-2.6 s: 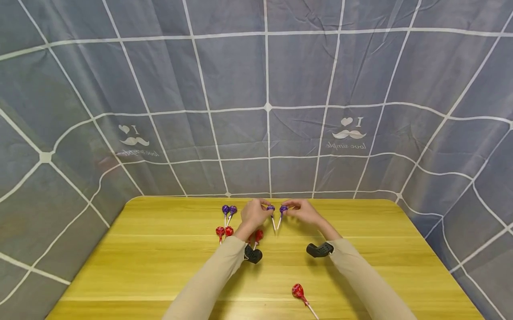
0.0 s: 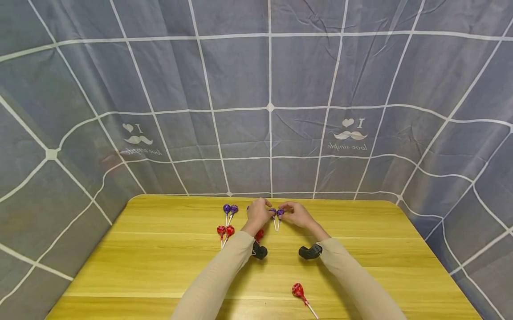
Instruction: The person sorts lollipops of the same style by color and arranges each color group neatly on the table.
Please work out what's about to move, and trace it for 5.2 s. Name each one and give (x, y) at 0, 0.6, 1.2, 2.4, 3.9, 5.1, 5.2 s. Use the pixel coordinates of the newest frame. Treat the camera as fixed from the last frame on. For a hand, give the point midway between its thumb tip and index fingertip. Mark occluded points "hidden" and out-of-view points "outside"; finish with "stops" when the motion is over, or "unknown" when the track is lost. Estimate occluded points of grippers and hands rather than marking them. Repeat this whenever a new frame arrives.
left hand: (270, 210) (270, 211) (270, 210) (269, 211) (263, 217) (269, 264) (270, 266)
right hand: (277, 213) (276, 212) (277, 212) (276, 212) (289, 217) (289, 254) (289, 258)

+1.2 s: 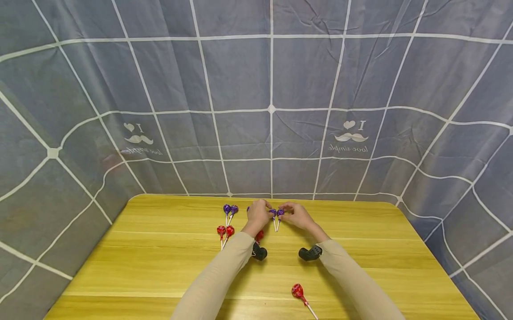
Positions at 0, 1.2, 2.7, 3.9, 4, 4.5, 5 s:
left hand: (270, 211) (270, 212) (263, 218) (269, 266) (270, 268) (268, 274) (261, 274)
right hand: (277, 213) (276, 213) (289, 219) (289, 256) (289, 259) (294, 277) (295, 289)

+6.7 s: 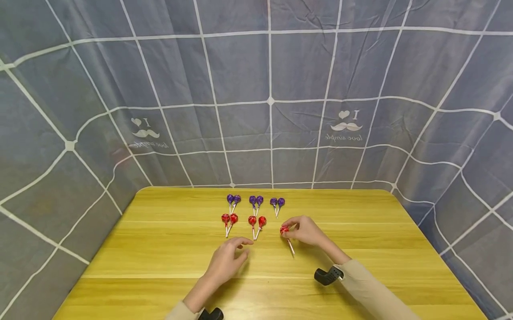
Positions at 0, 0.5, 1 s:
red lollipop: (285, 233) (280, 224) (280, 224)
left hand: (248, 248) (239, 243) (223, 236)

